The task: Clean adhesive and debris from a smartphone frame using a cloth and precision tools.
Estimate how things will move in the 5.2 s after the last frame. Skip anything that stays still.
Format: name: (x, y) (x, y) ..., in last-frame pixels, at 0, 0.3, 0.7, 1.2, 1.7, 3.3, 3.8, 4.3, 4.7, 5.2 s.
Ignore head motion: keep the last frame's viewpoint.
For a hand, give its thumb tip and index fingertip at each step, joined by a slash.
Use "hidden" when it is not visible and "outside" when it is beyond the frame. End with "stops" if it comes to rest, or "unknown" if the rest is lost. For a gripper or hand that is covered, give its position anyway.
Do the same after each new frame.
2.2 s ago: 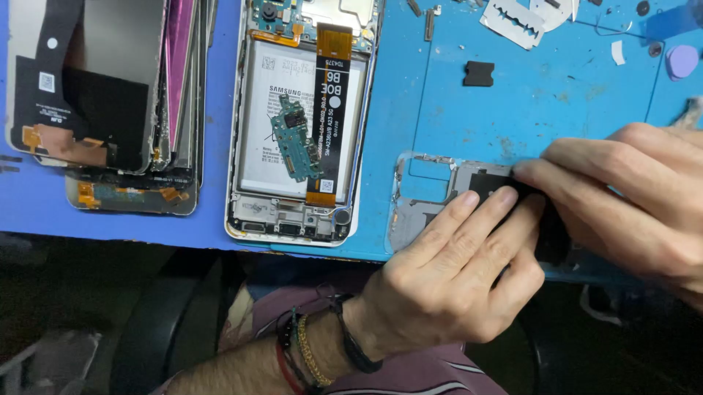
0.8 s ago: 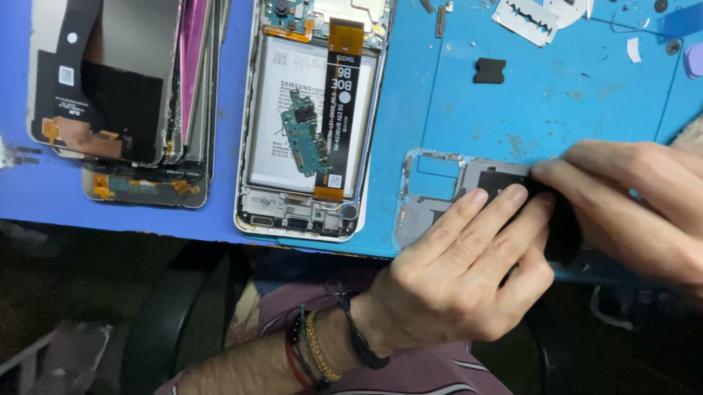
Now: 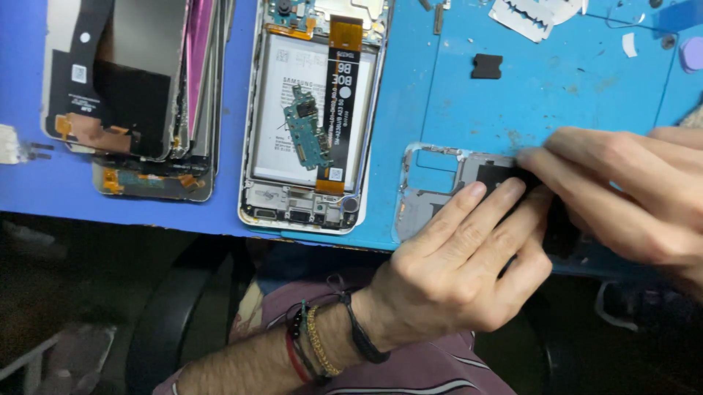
right hand: (564, 172)/(527, 152) (569, 172)/(520, 149) (561, 177)/(526, 164) (574, 177)/(539, 159) (562, 166)/(533, 152) (653, 164)/(637, 146) (538, 155)/(532, 158) (527, 152)/(519, 157) (526, 173)/(508, 160) (541, 172)/(518, 154)

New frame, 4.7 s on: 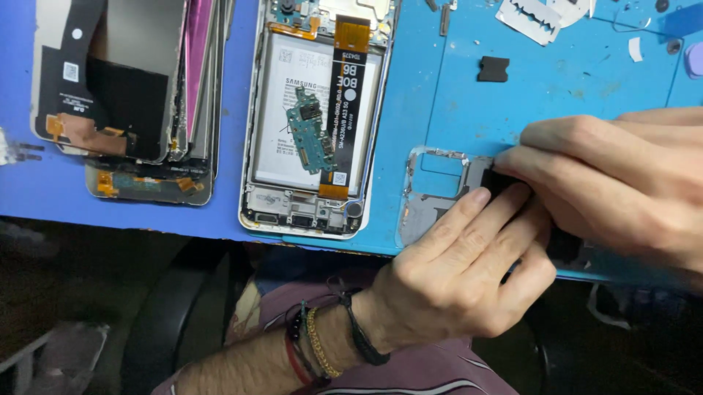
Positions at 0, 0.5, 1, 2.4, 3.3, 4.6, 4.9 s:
gray cleaning cloth: hidden hidden hidden (663, 237) (678, 365) (640, 281) (685, 253)
gray phone back cover with black pad: (495, 206) (497, 205) (513, 213) (529, 215) (635, 210) stops
left hand: (539, 244)/(533, 236) (544, 243)/(537, 233) (543, 233)/(538, 236) (540, 263)/(569, 238) (616, 373)/(591, 299) unknown
right hand: (535, 171)/(517, 158) (550, 170)/(527, 151) (628, 157)/(630, 149) (642, 245)/(687, 218) (634, 314)/(661, 300) (571, 284)/(560, 262) (625, 276)/(655, 239)

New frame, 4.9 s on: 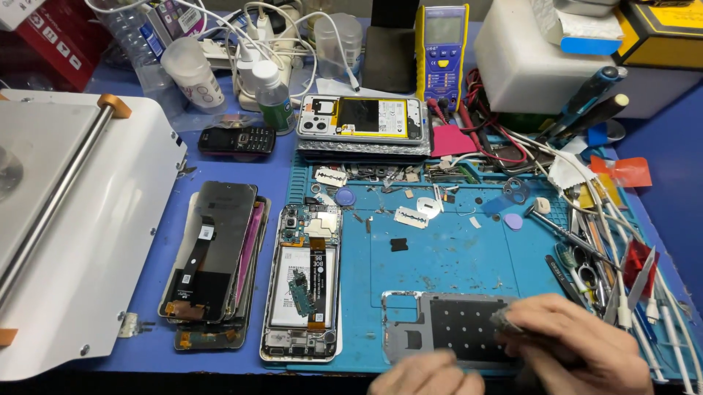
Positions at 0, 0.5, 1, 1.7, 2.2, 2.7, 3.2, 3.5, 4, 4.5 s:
gray cleaning cloth: (507, 323) (468, 290) (470, 294) (461, 304) (465, 303) (469, 304) (461, 301) (457, 301) (455, 302) (461, 305)
gray phone back cover with black pad: (454, 328) (447, 311) (438, 311) (444, 321) stops
left hand: (475, 369)/(478, 377) (453, 322)/(461, 306) (444, 308)/(447, 304) (446, 321)/(448, 317) (451, 317)/(449, 323) stops
right hand: (519, 352)/(509, 321) (494, 303)/(474, 291) (505, 317)/(473, 297) (503, 326)/(464, 309) (501, 324)/(466, 311) (513, 326)/(471, 310) (503, 322)/(466, 308) (493, 333)/(460, 307) (494, 322)/(456, 310) (489, 326)/(462, 310)

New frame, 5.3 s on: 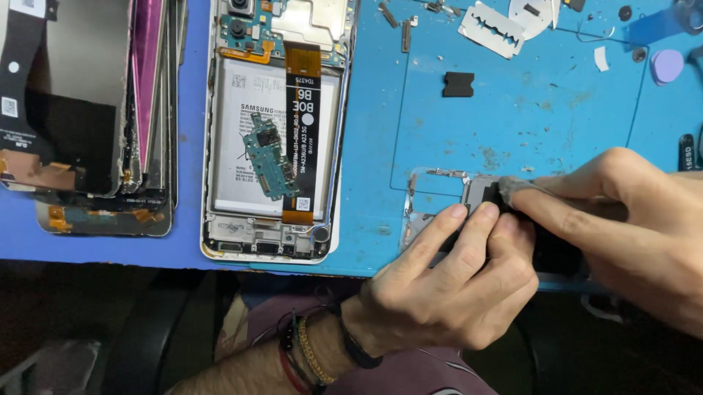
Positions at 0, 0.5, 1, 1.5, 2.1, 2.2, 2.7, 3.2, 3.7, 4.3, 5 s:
gray cleaning cloth: (514, 189) (518, 188) (520, 189) (516, 189) (533, 194) (512, 186) (515, 187) (515, 184) (518, 192) (517, 184) (639, 175)
gray phone back cover with black pad: (503, 224) (506, 226) (505, 227) (506, 228) (508, 229) (506, 229) (505, 229) (510, 230) (514, 233) stops
left hand: (520, 219)/(518, 227) (521, 220)/(516, 235) (521, 226)/(518, 232) (519, 235)/(521, 234) (521, 223)/(519, 237) (519, 245)/(520, 239) (516, 239)/(520, 233) (521, 242)/(520, 240) (523, 247)/(522, 244) (520, 242)/(521, 240) (522, 236)/(523, 241)
right hand: (565, 228)/(520, 199) (576, 229)/(525, 199) (562, 233)/(525, 199) (550, 229)/(519, 202) (576, 240)/(534, 210) (556, 226)/(521, 191) (555, 230)/(517, 197) (562, 236)/(515, 197) (570, 228)/(525, 203) (575, 234)/(522, 196) (630, 191)/(635, 186)

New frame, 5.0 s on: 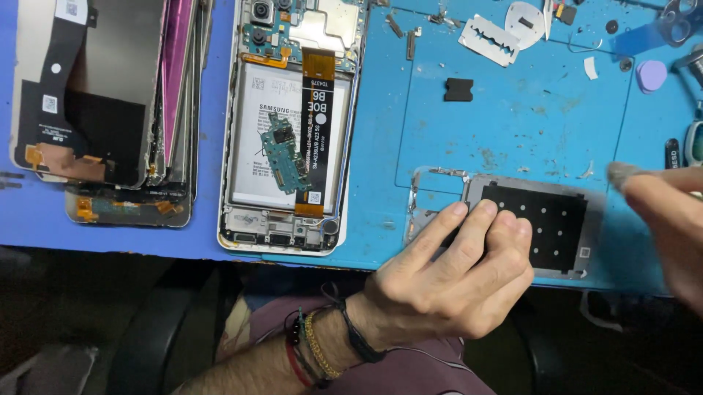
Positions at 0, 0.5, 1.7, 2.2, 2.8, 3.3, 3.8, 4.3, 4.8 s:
gray cleaning cloth: (628, 176) (665, 193) hidden (653, 180) (653, 180) (653, 180) (653, 180) (648, 195) (566, 192)
left hand: (513, 223)/(513, 227) (512, 220)/(510, 228) (516, 222)/(515, 230) (508, 222)/(515, 222) (505, 229)/(516, 224) (506, 222)/(506, 226) (510, 222)/(511, 229) (509, 238)/(523, 228) (511, 234)/(519, 226)
right hand: (620, 191)/(625, 186) (632, 214)/(671, 126) (547, 167)/(547, 162) (643, 177)/(657, 209) (629, 205)/(605, 178) (555, 233)/(518, 197) (645, 242)/(637, 197) (601, 195)/(647, 175) (562, 186)/(572, 196)

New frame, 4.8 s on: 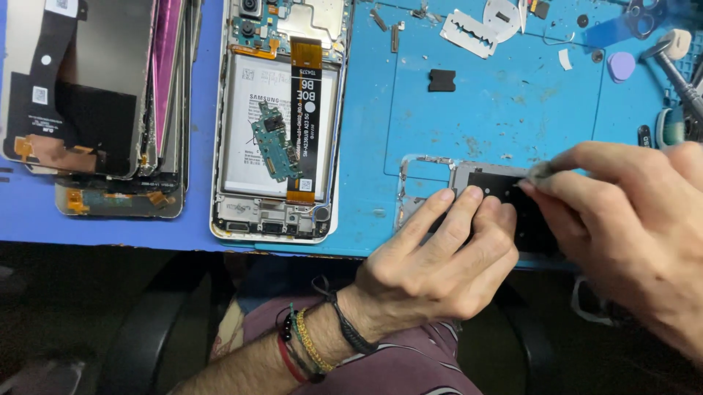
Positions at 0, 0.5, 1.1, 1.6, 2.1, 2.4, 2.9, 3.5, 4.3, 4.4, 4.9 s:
gray cleaning cloth: (547, 173) (566, 187) (525, 175) (522, 171) (530, 175) (529, 175) (535, 174) (550, 177) (546, 179) (533, 173) (524, 174)
right hand: (544, 173)/(553, 180) (564, 223)/(533, 193) (527, 207)/(490, 179) (518, 207)/(485, 180) (529, 203)/(493, 180) (526, 215)/(490, 182) (540, 213)/(496, 177) (551, 210)/(514, 182) (552, 225)/(512, 184) (537, 214)/(499, 171) (534, 224)/(493, 177)

